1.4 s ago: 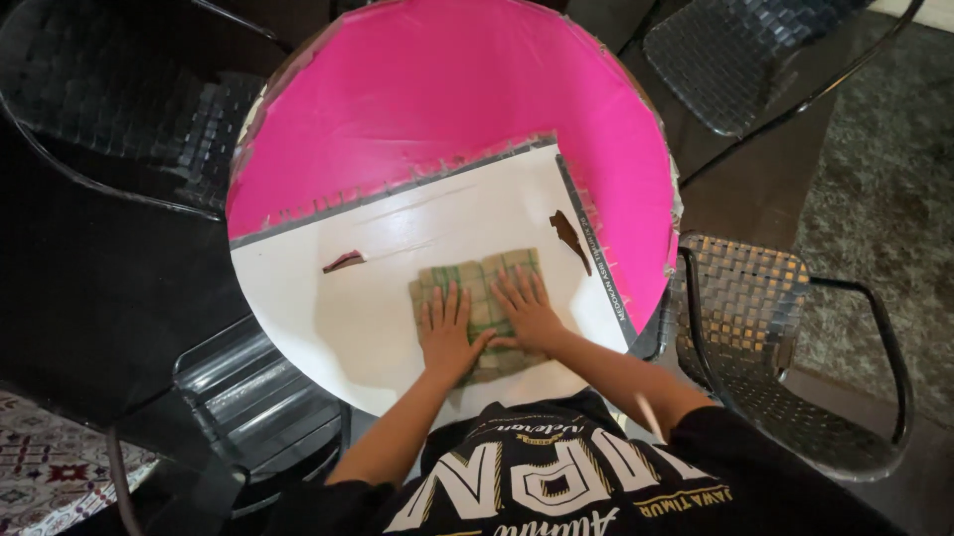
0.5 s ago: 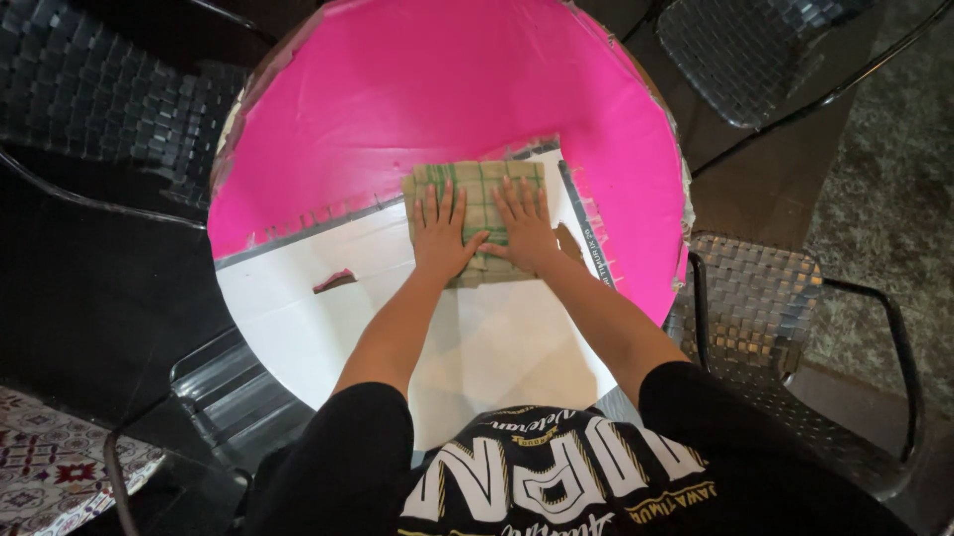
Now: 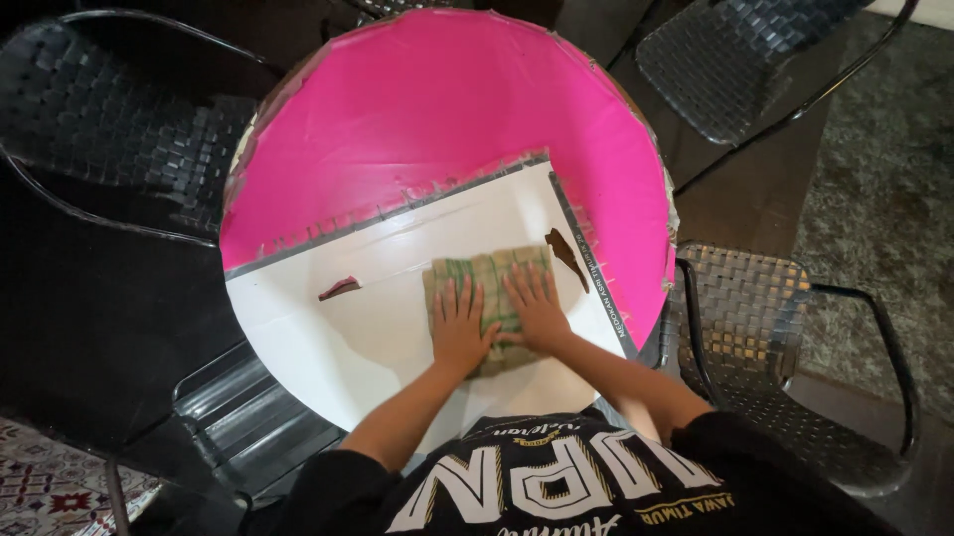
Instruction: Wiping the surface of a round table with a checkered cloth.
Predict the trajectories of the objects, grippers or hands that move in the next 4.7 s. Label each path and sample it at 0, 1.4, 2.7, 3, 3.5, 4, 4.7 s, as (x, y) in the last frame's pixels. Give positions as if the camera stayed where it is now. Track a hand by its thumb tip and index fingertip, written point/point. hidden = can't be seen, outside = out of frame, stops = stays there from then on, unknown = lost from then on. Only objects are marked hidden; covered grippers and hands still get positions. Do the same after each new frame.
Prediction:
green checkered cloth: (490, 308) (567, 331) (478, 284) (479, 235) (491, 281) (508, 363) (516, 364)
left hand: (499, 322)/(480, 283) (565, 360)/(562, 307) (491, 299)/(463, 253) (492, 252)/(466, 204) (504, 310)/(481, 264) (525, 393)/(500, 347) (528, 398)/(504, 343)
right hand: (497, 342)/(504, 278) (558, 367)/(590, 309) (487, 315)/(492, 252) (485, 264)/(495, 204) (500, 324)/(506, 260) (515, 402)/(522, 341) (522, 403)/(534, 342)

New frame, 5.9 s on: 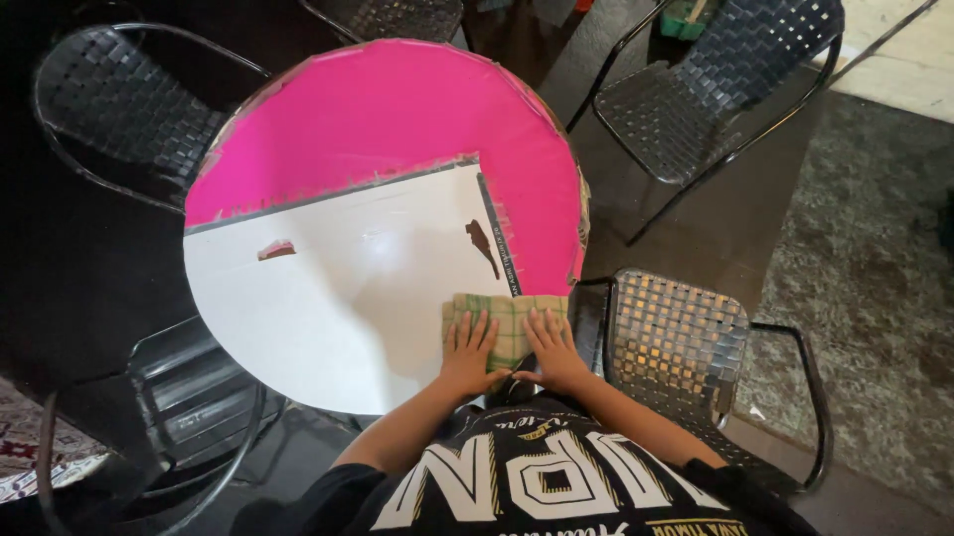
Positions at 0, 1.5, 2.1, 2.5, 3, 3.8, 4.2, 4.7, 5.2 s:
green checkered cloth: (507, 335) (436, 334) (453, 305) (450, 305) (449, 302) (430, 347) (420, 303) (438, 238) (484, 314)
left hand: (511, 376)/(495, 321) (442, 357)/(423, 302) (451, 329)/(444, 270) (461, 320)/(440, 275) (462, 318)/(439, 273) (450, 386)/(419, 336) (434, 327)/(406, 278) (453, 255)/(429, 210) (497, 347)/(483, 296)
right hand: (514, 380)/(524, 322) (442, 365)/(457, 309) (453, 335)/(475, 282) (455, 334)/(472, 281) (455, 331)/(472, 279) (437, 394)/(443, 334) (430, 339)/(427, 278) (447, 270)/(461, 221) (483, 361)/(495, 303)

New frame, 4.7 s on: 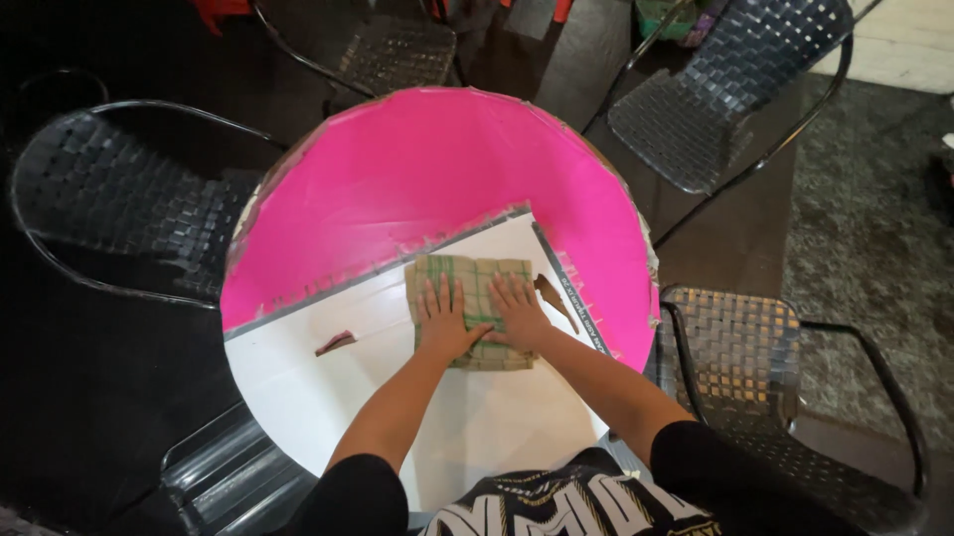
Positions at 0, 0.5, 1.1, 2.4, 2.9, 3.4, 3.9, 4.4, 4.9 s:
green checkered cloth: (471, 310) (534, 386) (581, 413) (576, 279) (530, 249) (438, 321) (501, 425) (541, 436) (551, 424)
left hand: (491, 328)/(458, 282) (556, 423)/(530, 367) (592, 456)/(582, 393) (578, 294)/(564, 248) (536, 262)/(515, 220) (454, 352)/(415, 300) (526, 478)/(486, 408) (563, 494)/(532, 413) (562, 480)/(539, 403)
right hand: (485, 341)/(490, 286) (540, 436)/(545, 375) (576, 460)/(608, 400) (569, 310)/(595, 256) (529, 277)/(545, 221) (462, 352)/(448, 293) (523, 483)/(512, 413) (556, 491)/(557, 424) (556, 468)/(569, 400)

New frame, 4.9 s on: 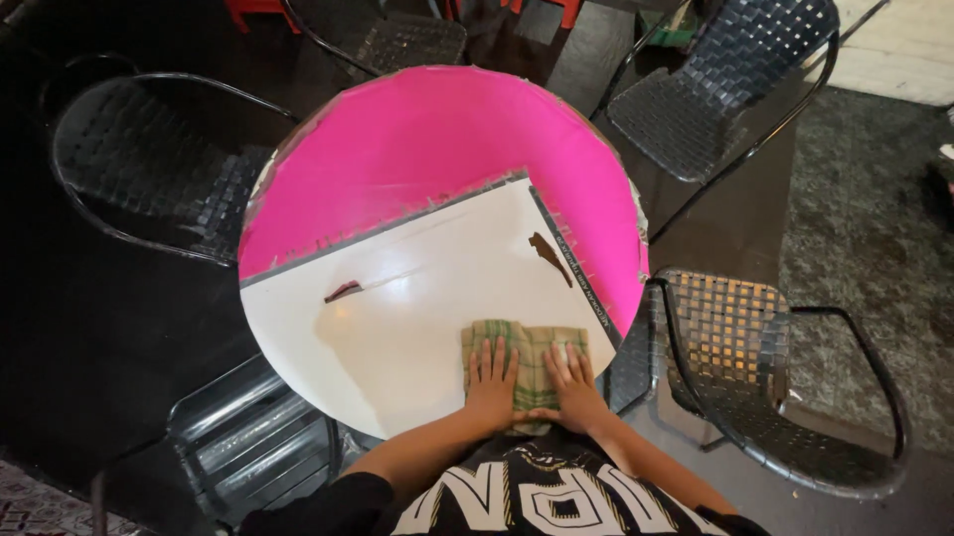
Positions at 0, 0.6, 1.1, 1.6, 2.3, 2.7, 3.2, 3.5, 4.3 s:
green checkered cloth: (526, 372) (542, 320) (558, 264) (528, 219) (429, 330) (490, 383) (560, 365) (571, 304) (574, 202)
left hand: (533, 418)/(514, 350) (554, 358)/(533, 293) (572, 284)/(547, 232) (539, 234)/(515, 188) (446, 370)/(411, 306) (494, 409)/(486, 363) (563, 407)/(554, 333) (574, 333)/(564, 270) (584, 219)/(567, 165)
right hand: (531, 416)/(545, 354) (545, 349)/(560, 298) (558, 283)/(571, 238) (528, 233)/(541, 190) (445, 360)/(433, 295) (496, 431)/(503, 363) (555, 395)/(581, 340) (571, 330)/(592, 277) (571, 220)/(586, 184)

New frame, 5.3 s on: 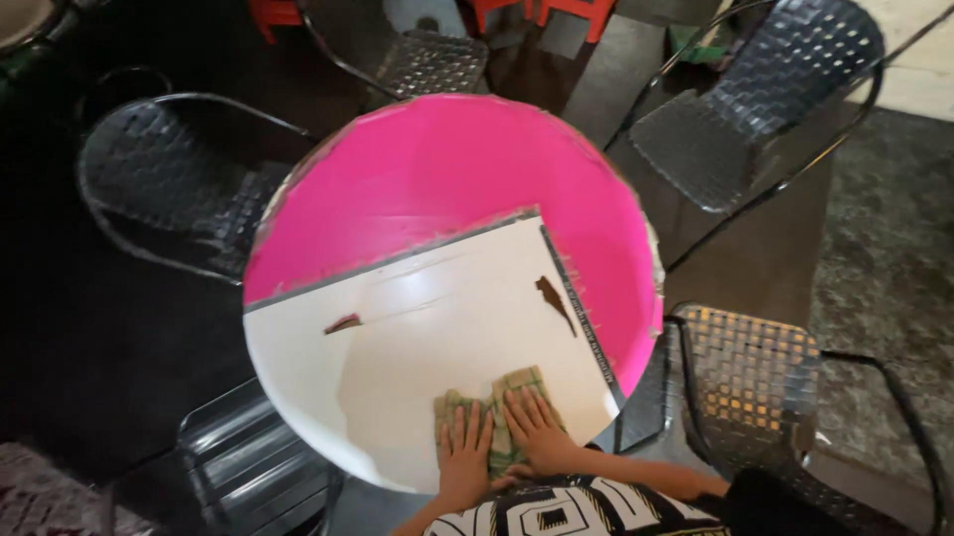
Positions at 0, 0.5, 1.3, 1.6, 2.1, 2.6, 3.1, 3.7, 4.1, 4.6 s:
green checkered cloth: (498, 424) (446, 366) (580, 263) (621, 321) (521, 427) (439, 369) (511, 285) (608, 305) (593, 415) (506, 441)
left hand: (519, 479)/(492, 412) (463, 406)/(430, 343) (593, 290)/(577, 229) (638, 353)/(630, 293) (542, 482)/(520, 419) (455, 403)/(426, 346) (525, 315)/(498, 256) (622, 342)/(618, 275) (596, 476)/(600, 405) (522, 504)/(502, 435)
right hand: (504, 473)/(503, 407) (463, 394)/(448, 337) (587, 291)/(603, 244) (629, 354)/(642, 298) (525, 478)/(526, 413) (459, 395)/(441, 341) (520, 307)/(528, 257) (607, 331)/(630, 285) (579, 469)/(604, 401) (511, 494)/(510, 432)

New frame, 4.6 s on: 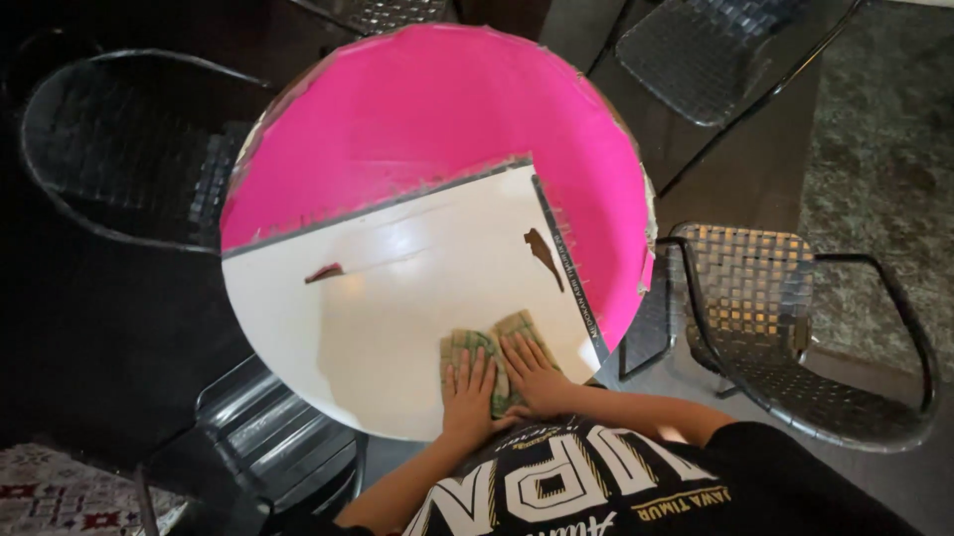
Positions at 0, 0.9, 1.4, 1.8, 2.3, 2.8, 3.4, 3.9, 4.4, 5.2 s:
green checkered cloth: (496, 365) (553, 322) (568, 334) (535, 360) (509, 371) (549, 331) (488, 292) (497, 348) (541, 265) (443, 310)
left hand: (518, 420)/(493, 359) (555, 368)/(550, 318) (563, 352)/(569, 326) (519, 384)/(528, 359) (511, 423)/(495, 357) (578, 369)/(539, 298) (501, 319)/(458, 275) (517, 392)/(496, 357) (555, 300)/(540, 246) (463, 349)/(413, 307)
right hand: (506, 413)/(500, 355) (591, 361)/(574, 312) (609, 372)/(589, 325) (591, 314)/(595, 273) (804, 335)/(666, 334) (907, 394)/(734, 406) (421, 331)/(396, 314) (506, 408)/(489, 363) (535, 294)/(551, 247) (452, 351)/(436, 304)

